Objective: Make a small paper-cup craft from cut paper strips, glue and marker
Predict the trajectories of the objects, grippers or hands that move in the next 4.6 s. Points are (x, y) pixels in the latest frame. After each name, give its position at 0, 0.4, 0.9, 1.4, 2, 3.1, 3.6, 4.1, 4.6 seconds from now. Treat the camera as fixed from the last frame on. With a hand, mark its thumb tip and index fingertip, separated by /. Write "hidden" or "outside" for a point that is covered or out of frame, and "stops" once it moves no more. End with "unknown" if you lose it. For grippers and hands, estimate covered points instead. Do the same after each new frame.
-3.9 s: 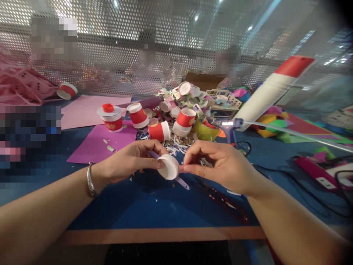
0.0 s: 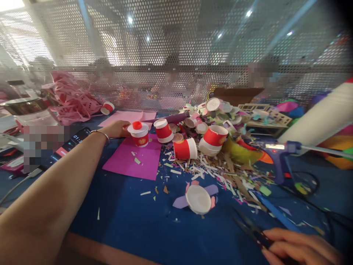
white paper cup base with paper petals: (198, 199) (198, 199) (198, 199) (198, 199) (242, 188) (251, 203) stops
light pink paper sheet: hidden hidden hidden (122, 196) (151, 206) (165, 205) (165, 205) (160, 208) (161, 200)
red-handled thread snips: hidden hidden (281, 258) (286, 264) outside outside outside outside (286, 262)

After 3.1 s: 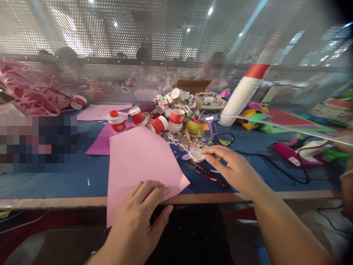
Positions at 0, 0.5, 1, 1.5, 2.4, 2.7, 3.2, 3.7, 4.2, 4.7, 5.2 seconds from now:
light pink paper sheet: (142, 166) (142, 165) (139, 169) (140, 166) (132, 169) (134, 168) (140, 183) stops
red-handled thread snips: (207, 174) (207, 174) (207, 174) (207, 174) (199, 170) (205, 168) stops
left hand: (164, 203)/(171, 193) (167, 203)/(175, 192) (174, 201)/(183, 184) (129, 204)/(161, 192) (146, 209)/(159, 187) (149, 207)/(154, 182) (157, 153)/(161, 154) (183, 134)/(189, 135) (186, 132)/(187, 133) (200, 131)/(198, 134) (196, 130)/(195, 133)
right hand: (206, 155)/(201, 155) (213, 156)/(210, 153) (230, 169)/(227, 168) (214, 175)/(212, 176) (202, 188)/(200, 188) (196, 180)/(193, 182) (209, 142)/(207, 144) (197, 130)/(196, 133) (197, 133)/(196, 130) (199, 128)/(202, 133) (199, 127)/(199, 133)

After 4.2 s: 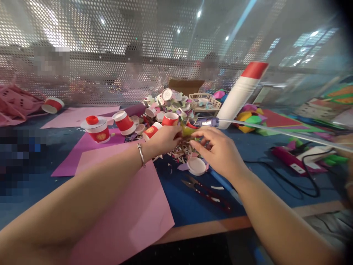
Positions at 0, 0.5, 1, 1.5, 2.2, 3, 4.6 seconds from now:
narrow paper strip: hidden (207, 121) (210, 128) (196, 121) (203, 119) (179, 140) hidden
left hand: (180, 139)/(181, 141) (197, 139)/(195, 142) (193, 138)/(191, 142) (190, 135)/(189, 138) (196, 136)/(197, 140) (174, 137)/(173, 137) (140, 204)/(140, 201)
right hand: (193, 142)/(192, 138) (196, 136)/(200, 141) (196, 135)/(196, 141) (197, 135)/(196, 137) (197, 135)/(200, 141) (196, 141)/(194, 144) (202, 208)/(195, 203)

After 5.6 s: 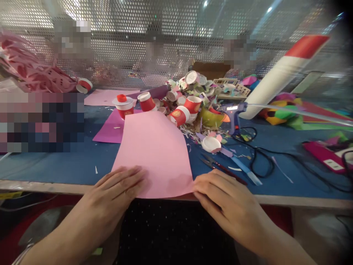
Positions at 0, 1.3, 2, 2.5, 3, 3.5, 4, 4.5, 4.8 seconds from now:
light pink paper sheet: (154, 155) (160, 148) (159, 146) (158, 145) stops
left hand: (127, 194)/(150, 182) (151, 185)/(167, 175) (134, 172)/(130, 180) (133, 169)/(127, 177) (131, 172)/(129, 177) (127, 173)/(138, 162) (124, 176)/(156, 176) (150, 193)/(164, 177) (169, 201)/(177, 176)
right hand: (199, 191)/(192, 192) (196, 186)/(191, 184) (193, 174)/(196, 182) (191, 170)/(197, 178) (192, 171)/(197, 178) (191, 171)/(199, 179) (191, 172)/(198, 178) (191, 172)/(198, 178) (193, 170)/(199, 174)

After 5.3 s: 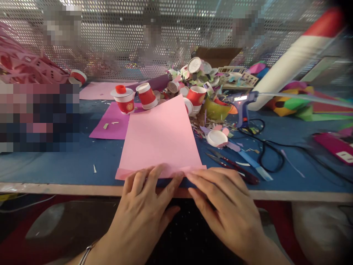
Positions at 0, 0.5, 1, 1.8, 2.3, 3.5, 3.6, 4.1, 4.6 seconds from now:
left hand: (169, 199)/(182, 174) (163, 197)/(179, 177) (140, 200)/(157, 177) (171, 199)/(183, 177) (155, 182)/(155, 189) (149, 175)/(141, 186) (147, 175)/(138, 187) (145, 175)/(134, 186) (121, 174)/(110, 189)
right hand: (194, 188)/(188, 175) (191, 190)/(183, 177) (191, 190)/(182, 177) (191, 182)/(185, 170) (190, 180)/(186, 180) (187, 176)/(189, 186) (188, 176)/(190, 185) (192, 175)/(195, 184) (192, 175)/(194, 183)

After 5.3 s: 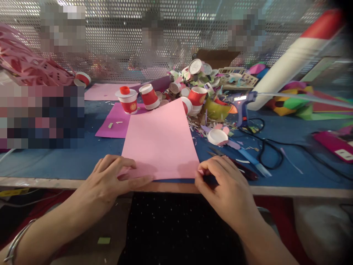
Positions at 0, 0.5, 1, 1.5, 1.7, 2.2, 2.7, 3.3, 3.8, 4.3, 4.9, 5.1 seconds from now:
red-handled thread snips: (238, 166) (238, 166) (238, 166) (238, 166) (238, 166) (238, 166) (238, 166) (238, 166) (238, 166) (238, 166) (236, 178) (237, 185)
left hand: (117, 179)/(152, 178) (129, 204)/(158, 178) (144, 193)/(173, 174) (157, 189)/(182, 171) (157, 189)/(182, 172) (157, 187)/(183, 170) (160, 191)/(194, 176) (119, 193)/(149, 168) (132, 194)/(147, 173) (175, 172)/(175, 176) stops
right hand: (201, 171)/(201, 176) (199, 171)/(201, 176) (199, 173)/(201, 176) (202, 178)/(202, 169) (201, 190)/(196, 179) (200, 191)/(196, 176) (207, 189)/(205, 175) (207, 188)/(205, 175) (219, 188)/(215, 176) (232, 168)/(230, 164) (247, 188)/(242, 184) (246, 193)/(241, 189)

